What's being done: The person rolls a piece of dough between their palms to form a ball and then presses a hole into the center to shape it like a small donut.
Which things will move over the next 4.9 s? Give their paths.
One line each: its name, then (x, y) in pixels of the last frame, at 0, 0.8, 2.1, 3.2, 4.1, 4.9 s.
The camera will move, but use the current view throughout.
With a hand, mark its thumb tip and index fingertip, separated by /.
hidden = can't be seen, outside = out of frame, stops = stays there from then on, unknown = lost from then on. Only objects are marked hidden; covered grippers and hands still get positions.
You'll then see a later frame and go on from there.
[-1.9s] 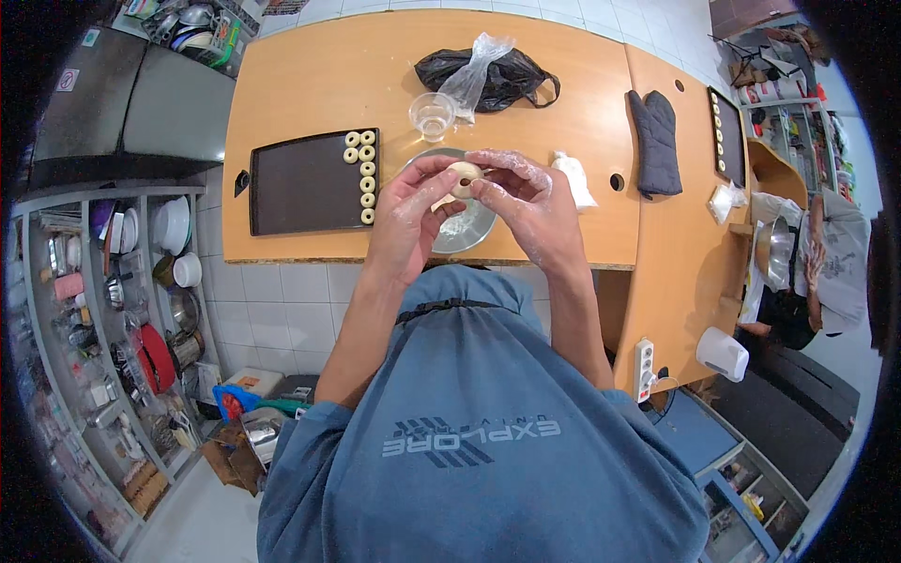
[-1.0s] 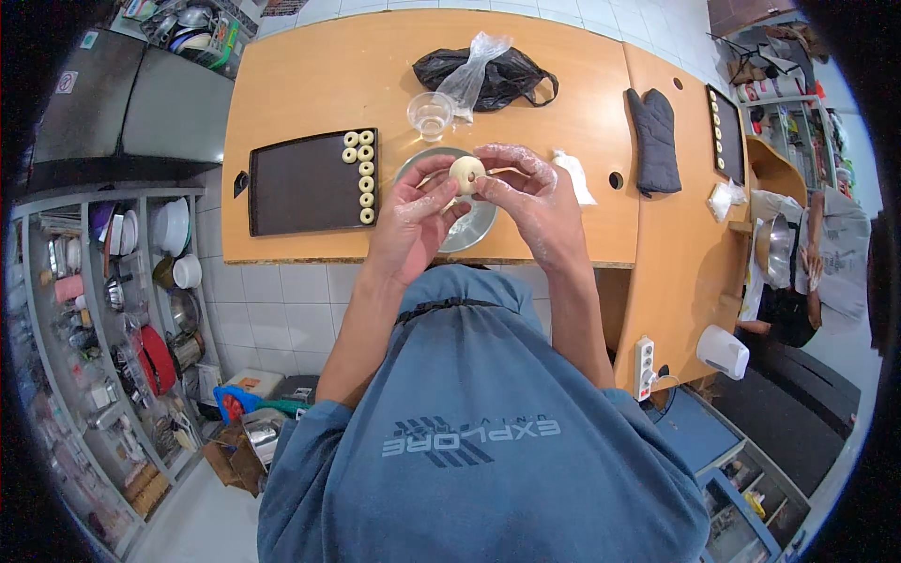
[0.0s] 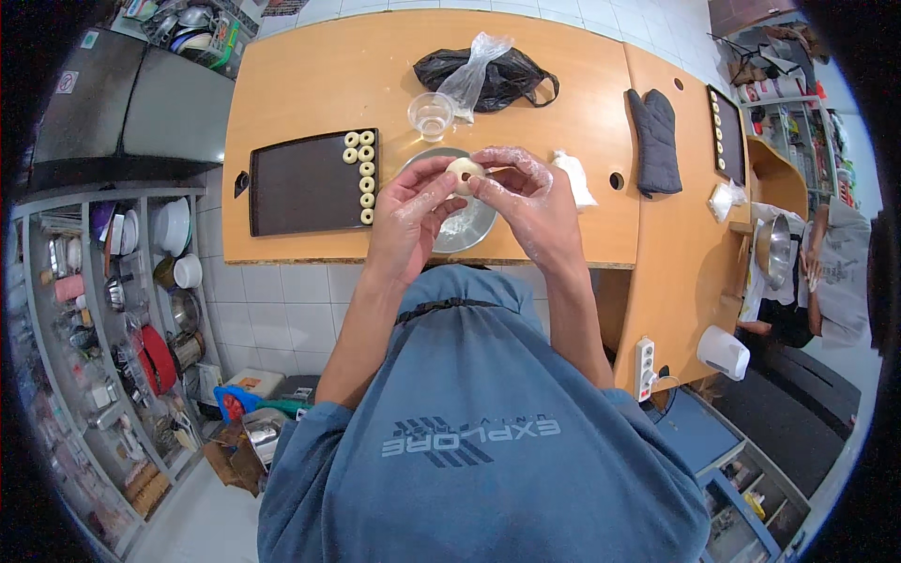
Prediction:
right hand: (474, 181)/(476, 163) (483, 177)/(483, 157) (476, 181)/(478, 161) (477, 181)/(476, 161) (482, 179)/(482, 158) (489, 172)/(491, 151)

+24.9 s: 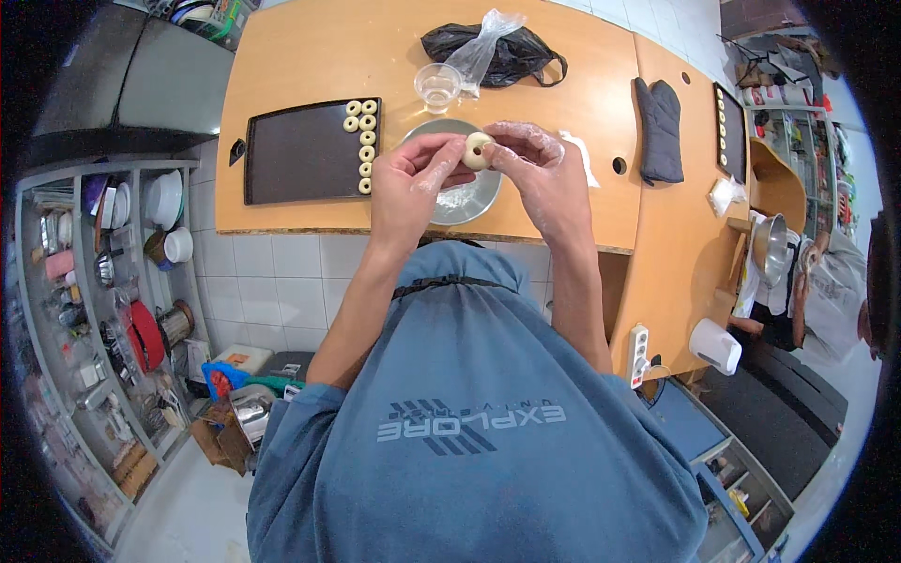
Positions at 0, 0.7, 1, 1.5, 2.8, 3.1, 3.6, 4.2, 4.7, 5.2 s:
left hand: (459, 147)/(463, 137) (459, 149)/(462, 138) (461, 155)/(461, 137) (451, 150)/(460, 134) (438, 142)/(458, 132) (442, 141)/(461, 133) (447, 146)/(458, 136) (451, 145)/(456, 134) (450, 152)/(451, 138) (457, 150)/(458, 129)

